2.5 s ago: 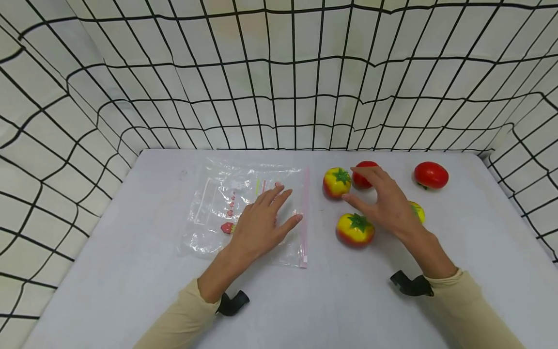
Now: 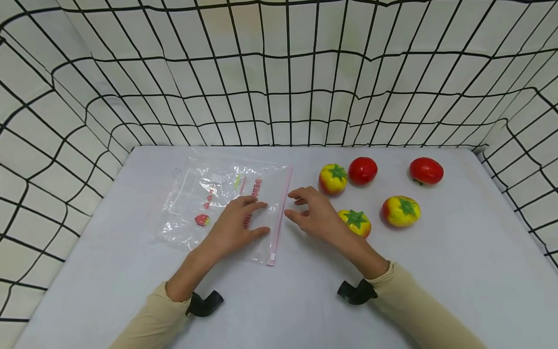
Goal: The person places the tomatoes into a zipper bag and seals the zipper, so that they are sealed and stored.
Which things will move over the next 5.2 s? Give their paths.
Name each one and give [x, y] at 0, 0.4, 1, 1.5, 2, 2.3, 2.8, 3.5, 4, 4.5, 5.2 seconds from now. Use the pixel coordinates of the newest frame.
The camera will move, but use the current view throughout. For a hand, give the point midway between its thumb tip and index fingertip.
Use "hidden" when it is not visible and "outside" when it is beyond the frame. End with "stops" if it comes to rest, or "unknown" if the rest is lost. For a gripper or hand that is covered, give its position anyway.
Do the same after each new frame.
left hand: [257, 218] [256, 217] [256, 218] [255, 219] [251, 218] [250, 215] [252, 208] [245, 205] [244, 214] [242, 210] [246, 209]
right hand: [276, 205] [273, 213] [272, 215] stops

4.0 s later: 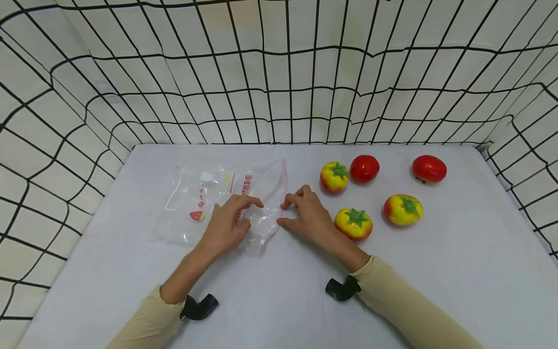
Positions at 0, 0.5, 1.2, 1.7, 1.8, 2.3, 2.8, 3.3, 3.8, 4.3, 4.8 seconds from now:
right hand: [269, 215] [269, 215] [269, 215] [269, 215] [270, 215] [269, 215] [269, 216] [277, 204] [301, 190] [326, 191] [334, 198]

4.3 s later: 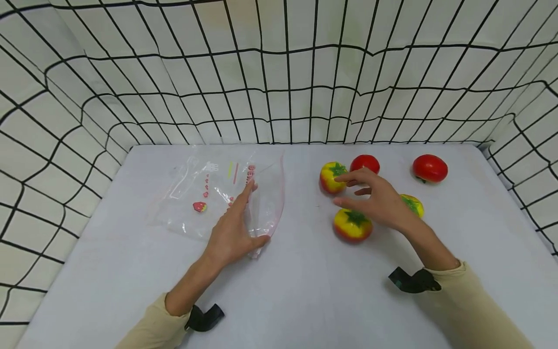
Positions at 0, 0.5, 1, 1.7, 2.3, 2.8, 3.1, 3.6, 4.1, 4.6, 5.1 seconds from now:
yellow-red tomato: [353, 225] [353, 225] [353, 225] [350, 226] [344, 218] [334, 206] [329, 202] [320, 201] [312, 198] [303, 195] [297, 193]
right hand: [326, 192] [334, 199] [340, 210] [334, 225] [329, 218] [323, 207] [318, 204] [310, 201] [303, 198] [293, 197] [289, 195]

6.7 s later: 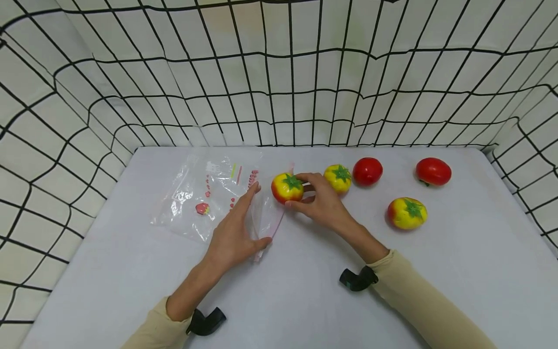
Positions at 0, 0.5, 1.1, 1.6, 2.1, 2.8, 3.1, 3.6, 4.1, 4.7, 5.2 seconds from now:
clear zipper bag: [224, 199] [229, 199] [233, 198] stops
yellow-red tomato: [288, 188] [285, 188] [282, 187] [282, 187] [279, 187] [274, 192] stops
right hand: [281, 191] [279, 186] [278, 188] [278, 188] [277, 190] [279, 188] [284, 187] [298, 177] [313, 173] [325, 173] [328, 176]

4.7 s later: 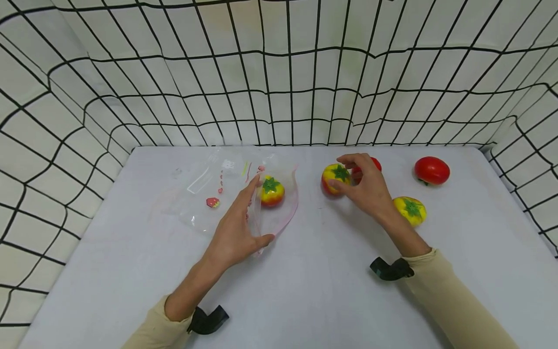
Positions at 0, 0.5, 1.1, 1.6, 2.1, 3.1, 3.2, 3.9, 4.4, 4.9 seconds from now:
yellow-red tomato: [336, 179] [335, 179] [334, 180] [330, 185] [328, 187] [319, 190] [318, 190] [309, 196] [303, 198] [297, 199]
right hand: [324, 172] [327, 175] [324, 178] [318, 184] [317, 187] [310, 191] [309, 191] [303, 197] [296, 200] [293, 202]

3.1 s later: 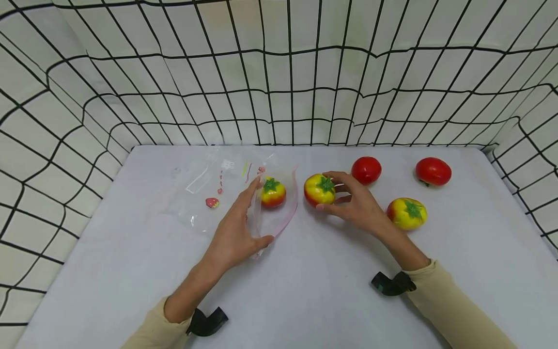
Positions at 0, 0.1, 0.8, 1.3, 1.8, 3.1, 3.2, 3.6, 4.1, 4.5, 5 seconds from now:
yellow-red tomato: [319, 191] [318, 191] [309, 196] [303, 199] [297, 199] [288, 196] [288, 196] [287, 194] [286, 191] [283, 190] [282, 189]
right hand: [310, 192] [309, 192] [303, 198] [296, 201] [293, 203] [285, 201] [284, 201] [285, 199] [284, 196] stops

